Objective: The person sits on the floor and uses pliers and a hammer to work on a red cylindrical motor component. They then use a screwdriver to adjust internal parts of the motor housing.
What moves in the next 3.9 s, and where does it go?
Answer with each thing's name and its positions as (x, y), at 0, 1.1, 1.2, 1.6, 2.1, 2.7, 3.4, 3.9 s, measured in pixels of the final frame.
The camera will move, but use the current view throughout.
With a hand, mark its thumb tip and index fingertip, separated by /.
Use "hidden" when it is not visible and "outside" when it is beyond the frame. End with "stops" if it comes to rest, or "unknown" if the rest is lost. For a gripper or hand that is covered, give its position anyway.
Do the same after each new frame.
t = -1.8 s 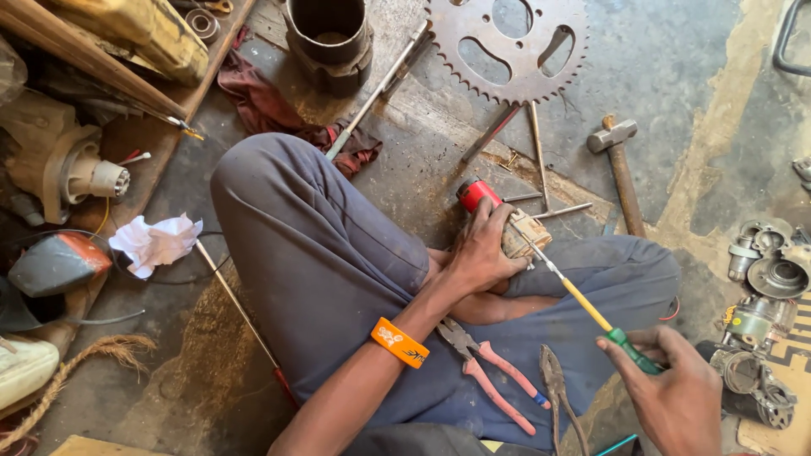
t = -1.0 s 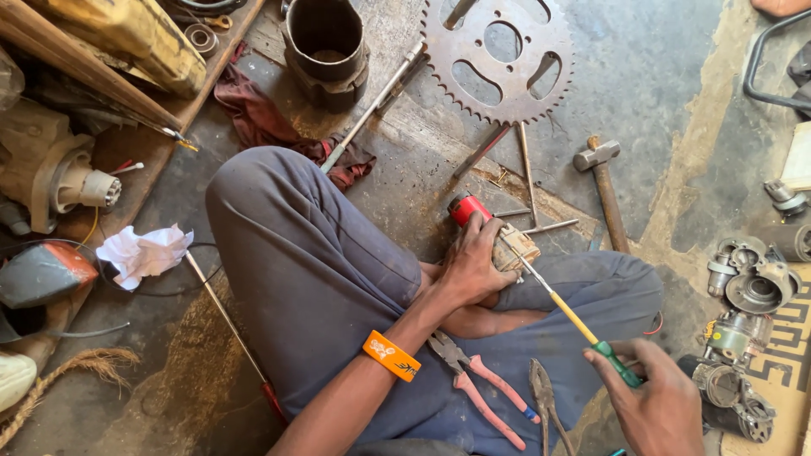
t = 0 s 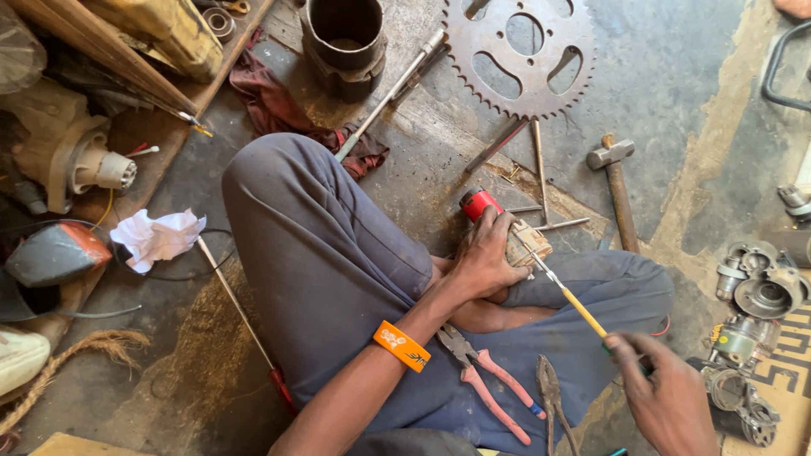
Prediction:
right hand: (608, 348)/(619, 342) (612, 350)/(617, 347) (612, 347)/(618, 346) (608, 351)/(617, 335) (593, 350)/(597, 347) (596, 362)/(619, 351) (597, 365)/(608, 357) (622, 385)/(635, 370)

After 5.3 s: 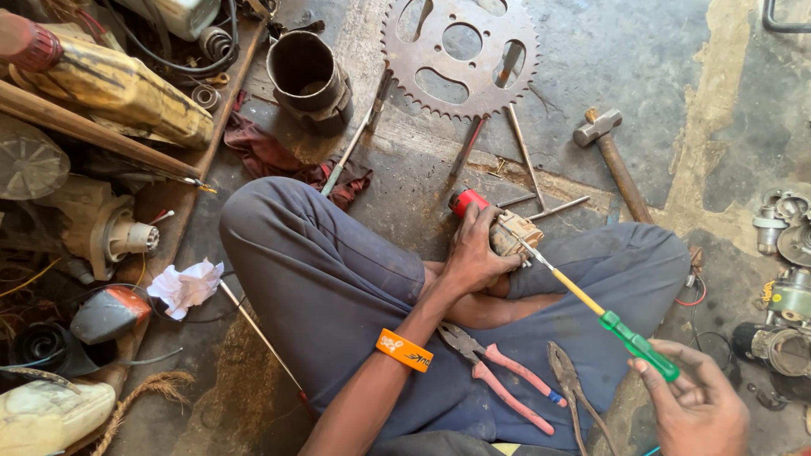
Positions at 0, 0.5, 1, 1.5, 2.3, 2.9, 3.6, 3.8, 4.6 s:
right hand: (653, 363)/(660, 342) (646, 366)/(649, 344) (657, 369)/(648, 355) (649, 364)/(648, 347) (645, 362)/(651, 337) (638, 348)/(624, 336) (641, 356)/(652, 336) (660, 349)/(641, 340) (655, 353)/(644, 340)

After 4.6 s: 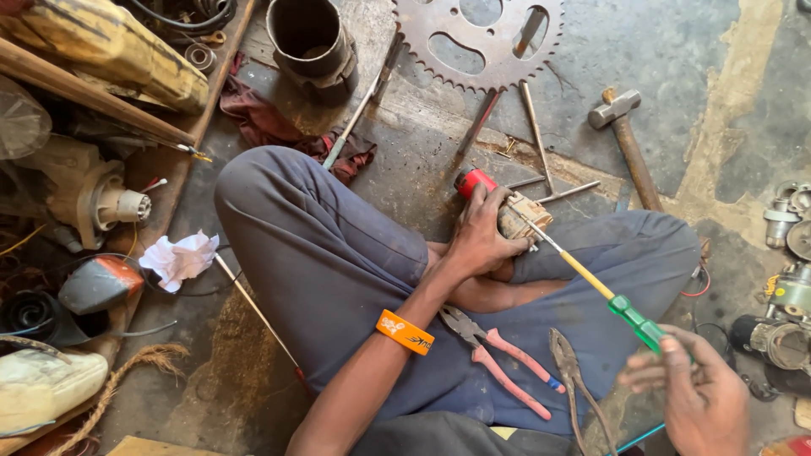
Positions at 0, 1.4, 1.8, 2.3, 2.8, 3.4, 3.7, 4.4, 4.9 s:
right hand: (666, 343)/(653, 330) (657, 348)/(646, 340) (655, 353)/(656, 336) (647, 353)/(644, 337) (640, 346)/(624, 331) (640, 356)/(648, 329) (660, 343)/(638, 329) (658, 358)/(670, 331) (662, 342)/(647, 327)

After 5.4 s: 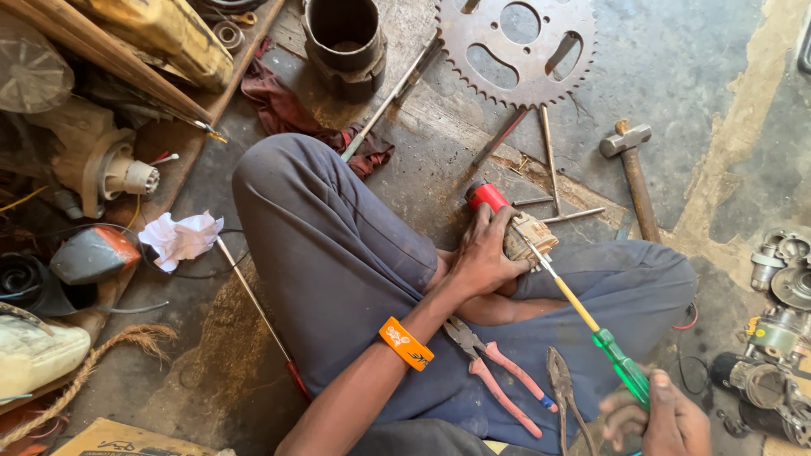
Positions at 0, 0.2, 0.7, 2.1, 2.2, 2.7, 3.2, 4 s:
right hand: (640, 374)/(622, 356) (635, 391)/(645, 363) (640, 386)/(650, 365) (648, 387)/(653, 366) (654, 379)/(640, 364) (616, 350)/(615, 338) (601, 346)/(606, 320) (601, 341)/(584, 338)

